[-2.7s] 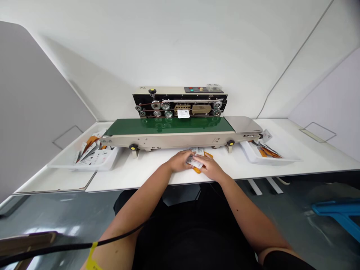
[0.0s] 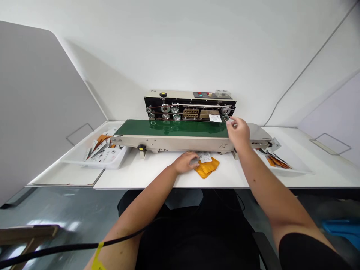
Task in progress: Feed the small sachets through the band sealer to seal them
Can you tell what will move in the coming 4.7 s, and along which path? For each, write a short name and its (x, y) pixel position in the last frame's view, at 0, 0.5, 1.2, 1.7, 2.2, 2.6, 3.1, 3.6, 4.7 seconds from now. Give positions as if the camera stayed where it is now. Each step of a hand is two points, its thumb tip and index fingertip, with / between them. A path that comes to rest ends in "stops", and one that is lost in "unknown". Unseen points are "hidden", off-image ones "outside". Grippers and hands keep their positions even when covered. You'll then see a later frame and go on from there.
white printed sachet: (205, 157) (201, 159) (198, 163) (196, 167) (202, 169) (202, 173) (238, 119) (219, 119) (185, 118)
white printed sachet: hidden hidden hidden hidden (205, 159) (205, 159) (205, 159) (205, 159) (199, 165)
left hand: (199, 166)/(200, 159) (199, 170)/(203, 157) (193, 156)/(195, 155) (199, 161)/(198, 160) (201, 164)/(197, 161) (201, 164)/(197, 160) (197, 160)/(196, 157) (197, 162)/(196, 158) (200, 171)/(203, 160)
right hand: (226, 124)/(227, 122) (203, 173)/(200, 163) (207, 171)/(203, 165) (203, 167)/(200, 161) (208, 163)/(206, 163) (207, 168)/(206, 167) (240, 121)/(241, 121) (225, 119)/(226, 118) (207, 171)/(200, 164)

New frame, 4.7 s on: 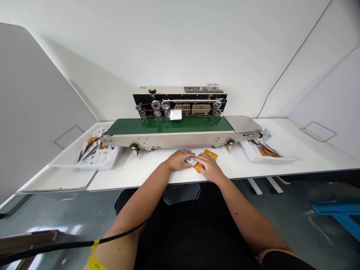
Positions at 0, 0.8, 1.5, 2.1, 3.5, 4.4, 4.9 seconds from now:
white printed sachet: (192, 160) (195, 157) (196, 170) (221, 127) (193, 114) stops
orange sachet: hidden hidden hidden (203, 161) (202, 161) (201, 158) (194, 161)
left hand: (193, 167)/(196, 156) (193, 158)/(195, 154) (195, 165)/(194, 160) (193, 158)/(191, 152) (193, 173)/(198, 158) (195, 162)/(198, 152) (192, 154)/(191, 155)
right hand: (201, 166)/(194, 159) (196, 156)/(196, 154) (196, 162)/(198, 164) (224, 128)/(224, 127) (202, 163)/(199, 155) (206, 159)/(206, 149) (199, 163)/(199, 154)

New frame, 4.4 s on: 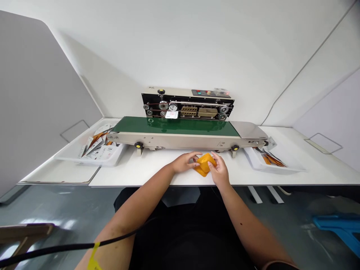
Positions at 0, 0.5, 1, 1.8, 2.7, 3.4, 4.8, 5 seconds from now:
orange sachet: (206, 161) (198, 164) (201, 162) (206, 159) (205, 160) (201, 172) (215, 117) (171, 116)
left hand: (200, 165)/(202, 155) (196, 157)/(195, 157) (198, 159)/(199, 152) (198, 159)/(200, 152) (198, 161)/(201, 152) (200, 167)/(201, 163) (196, 159)/(193, 154) (195, 160)/(194, 156)
right hand: (210, 163)/(211, 152) (203, 167)/(203, 157) (206, 163)/(207, 156) (210, 160)/(212, 155) (211, 160)/(210, 153) (204, 163)/(206, 159) (221, 119)/(222, 118) (225, 119)/(228, 114)

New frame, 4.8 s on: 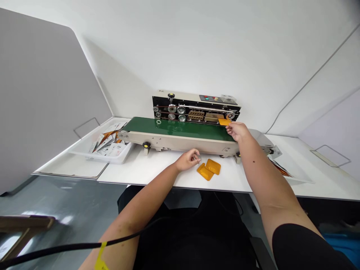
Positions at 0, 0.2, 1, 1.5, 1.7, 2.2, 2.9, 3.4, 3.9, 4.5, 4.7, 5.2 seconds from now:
orange sachet: (224, 121) (183, 118) (183, 118) (183, 118) (183, 118) (183, 118) (183, 118) hidden hidden hidden hidden hidden
orange sachet: (213, 167) (213, 167) (207, 166) (209, 165) (210, 165) (218, 162) (210, 170) (244, 127) (234, 121) (248, 121) (243, 123) (227, 119)
left hand: (202, 161)/(199, 156) (201, 163)/(200, 158) (202, 174)/(207, 164) (202, 173)/(208, 162) (202, 172)/(207, 161) (204, 167)/(207, 154) (205, 165)/(202, 162) (203, 164)/(202, 159) stops
right hand: (227, 124)/(229, 123) (232, 124)/(235, 120) (205, 170)/(204, 159) (206, 169)/(207, 158) (210, 168)/(208, 157) (217, 163)/(215, 159) (208, 167)/(207, 166) (243, 130)/(242, 131) (232, 125)/(234, 124) (249, 125)/(249, 120) (243, 125)/(244, 122) (238, 126)/(240, 122)

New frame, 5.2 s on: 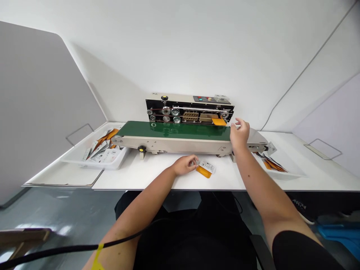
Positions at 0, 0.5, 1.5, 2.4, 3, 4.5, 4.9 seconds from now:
white printed sachet: (207, 166) (203, 163) (200, 167) (236, 130) (230, 121) (195, 120) (195, 120)
right hand: (231, 126)/(233, 122) (200, 168)/(202, 156) (205, 167)/(199, 159) (242, 133)/(240, 131) (230, 126)/(231, 123) (199, 172)/(198, 162) (203, 168)/(203, 157)

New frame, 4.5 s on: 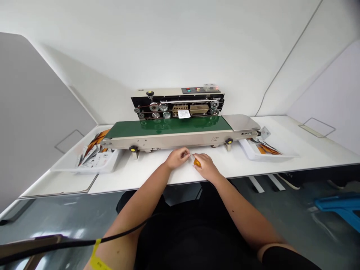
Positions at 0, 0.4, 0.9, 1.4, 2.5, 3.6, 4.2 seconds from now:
orange sachet: (197, 162) (198, 159) (198, 160) (196, 162) (197, 156) (212, 113) (193, 114)
left hand: (189, 156)/(189, 156) (190, 157)/(190, 156) (194, 160)/(195, 155) (193, 157)/(193, 155) (193, 157)/(193, 149) (191, 156)/(190, 148) (191, 161)/(193, 154)
right hand: (194, 165)/(192, 155) (198, 161)/(196, 150) (201, 157)/(201, 153) (199, 159)/(198, 156) (202, 156)/(202, 153) (216, 114)/(218, 111) (243, 116)/(245, 110)

